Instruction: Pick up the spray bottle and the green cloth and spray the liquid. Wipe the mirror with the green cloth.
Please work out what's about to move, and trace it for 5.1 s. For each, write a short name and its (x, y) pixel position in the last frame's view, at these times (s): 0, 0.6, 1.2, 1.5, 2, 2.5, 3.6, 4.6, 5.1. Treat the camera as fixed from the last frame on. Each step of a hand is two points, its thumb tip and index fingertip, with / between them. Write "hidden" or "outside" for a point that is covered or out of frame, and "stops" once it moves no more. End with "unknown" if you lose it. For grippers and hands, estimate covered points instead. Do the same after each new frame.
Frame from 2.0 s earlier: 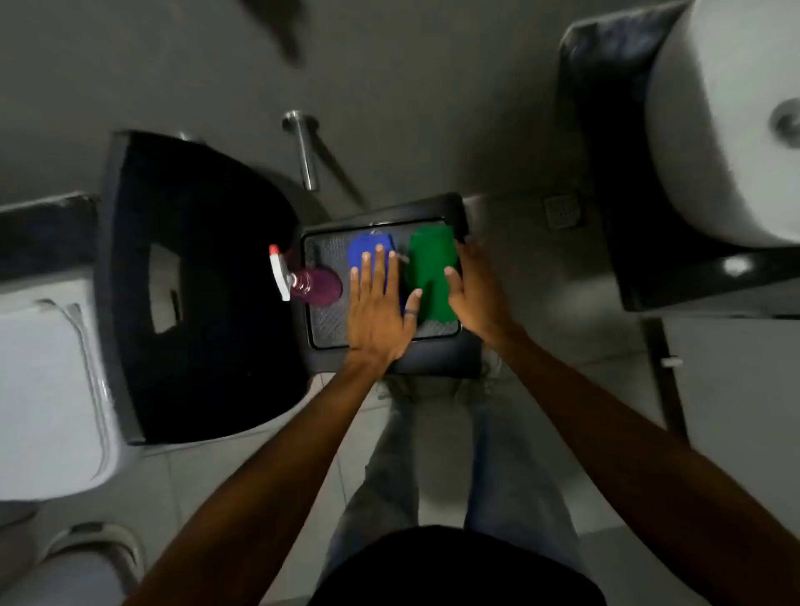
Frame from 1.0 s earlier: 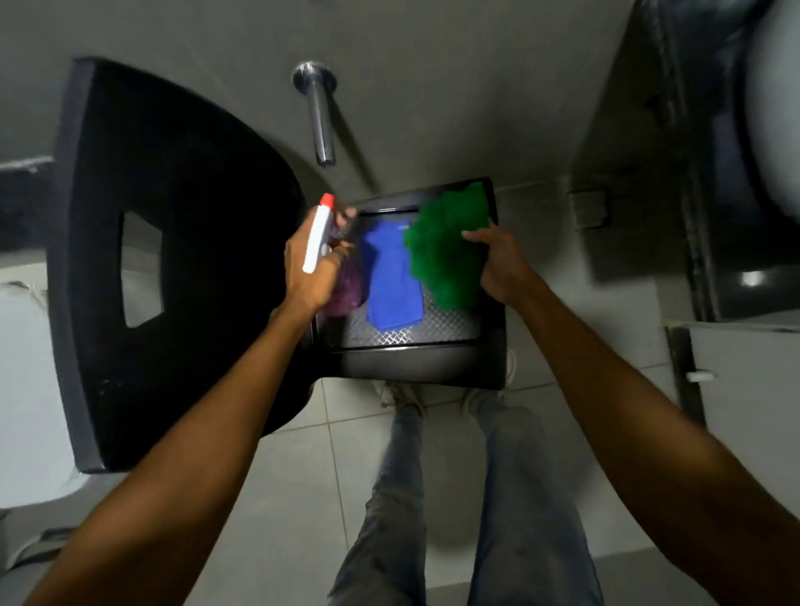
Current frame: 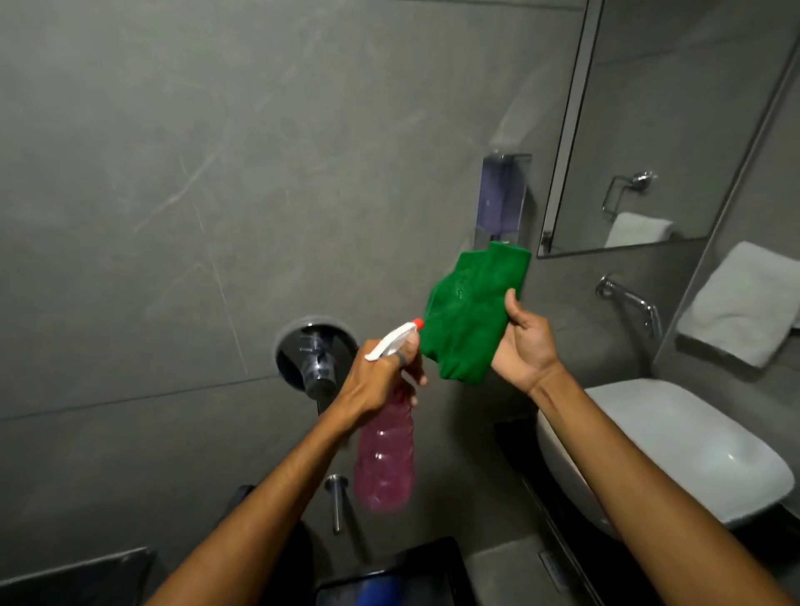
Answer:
pink spray bottle: (386, 431) (398, 423) (387, 468) (346, 560) (328, 587) (329, 566) stops
green cloth: (472, 310) (480, 300) (474, 343) (455, 420) (442, 490) (447, 467) (600, 187) (720, 188) (612, 167)
left hand: (417, 333)/(429, 319) (431, 320)/(437, 309) (414, 405)/(419, 395) (361, 518)/(354, 525) (339, 588)/(315, 590) (392, 514)/(405, 523) (587, 86)/(574, 48) (567, 82)/(578, 20) (565, 82)/(573, 23)
right hand: (501, 294)/(469, 293) (507, 282)/(479, 281) (498, 328)/(474, 330) (479, 404)/(455, 408) (462, 471)/(441, 474) (473, 450)/(445, 446) (626, 181)/(633, 170) (716, 181)/(736, 167) (588, 165)/(602, 137)

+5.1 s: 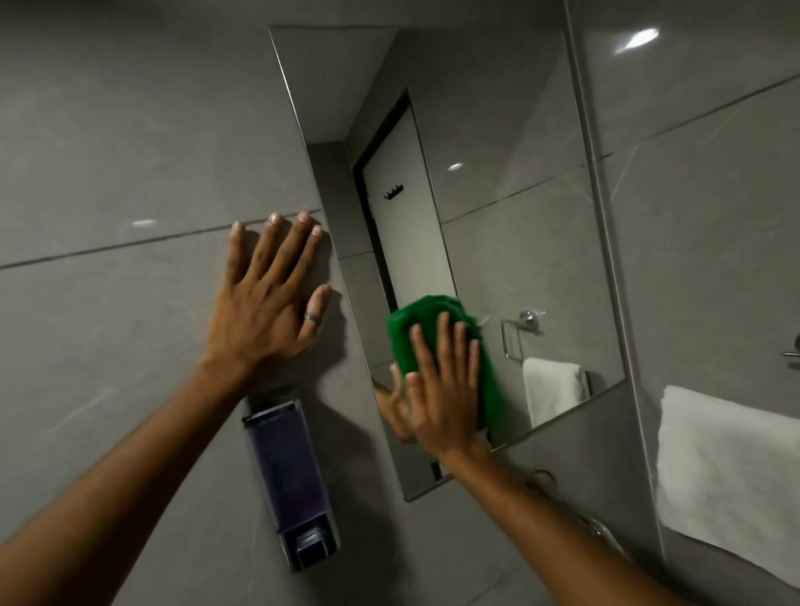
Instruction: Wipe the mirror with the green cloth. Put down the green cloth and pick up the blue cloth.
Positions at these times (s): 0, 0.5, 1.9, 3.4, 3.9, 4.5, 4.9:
green cloth: (442, 362) (421, 270) (365, 85) (413, 433) outside outside outside
left hand: (325, 288)/(309, 226) (296, 227)/(287, 168) (294, 229)/(284, 172) (285, 299)/(285, 260) outside outside outside
right hand: (414, 365)/(421, 324) (395, 264)/(391, 222) (324, 60)/(318, 14) (445, 373)/(398, 374) outside outside outside

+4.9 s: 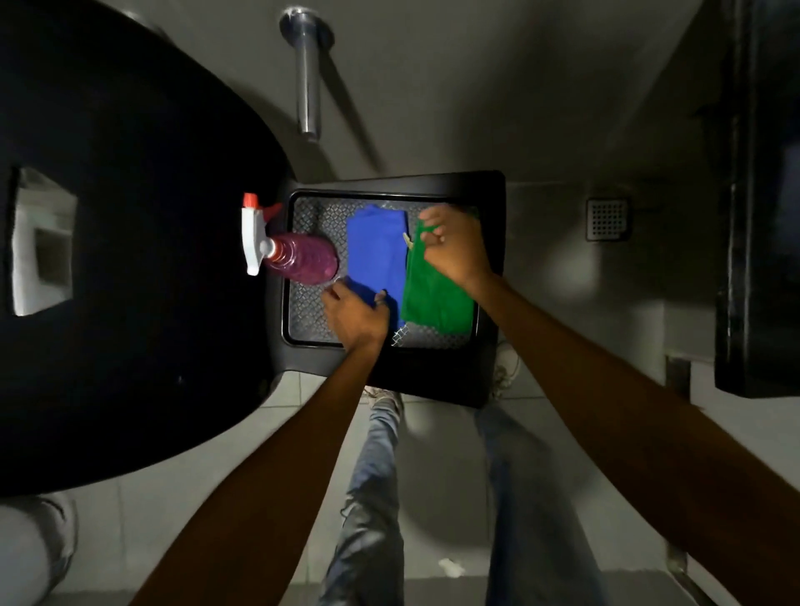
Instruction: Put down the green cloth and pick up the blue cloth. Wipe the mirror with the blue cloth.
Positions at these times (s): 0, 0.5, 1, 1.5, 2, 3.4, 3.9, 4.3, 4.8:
blue cloth: (378, 262) (377, 258) (695, 22) hidden hidden hidden hidden hidden hidden
left hand: (383, 295)/(349, 286) (386, 280)/(384, 277) outside unknown
right hand: (436, 242)/(429, 225) (408, 248)/(408, 251) outside unknown

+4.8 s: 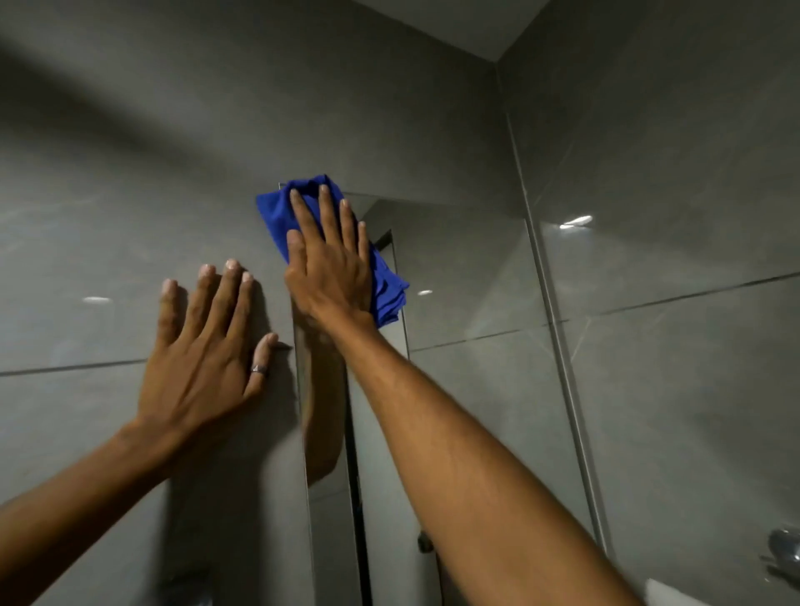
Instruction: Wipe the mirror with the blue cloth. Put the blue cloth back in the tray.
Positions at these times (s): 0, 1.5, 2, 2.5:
blue cloth: (330, 250) (369, 537) hidden hidden
left hand: (273, 339)/(240, 276) (286, 471)/(255, 404) unknown
right hand: (297, 232)/(304, 193) (453, 461)/(364, 452) unknown

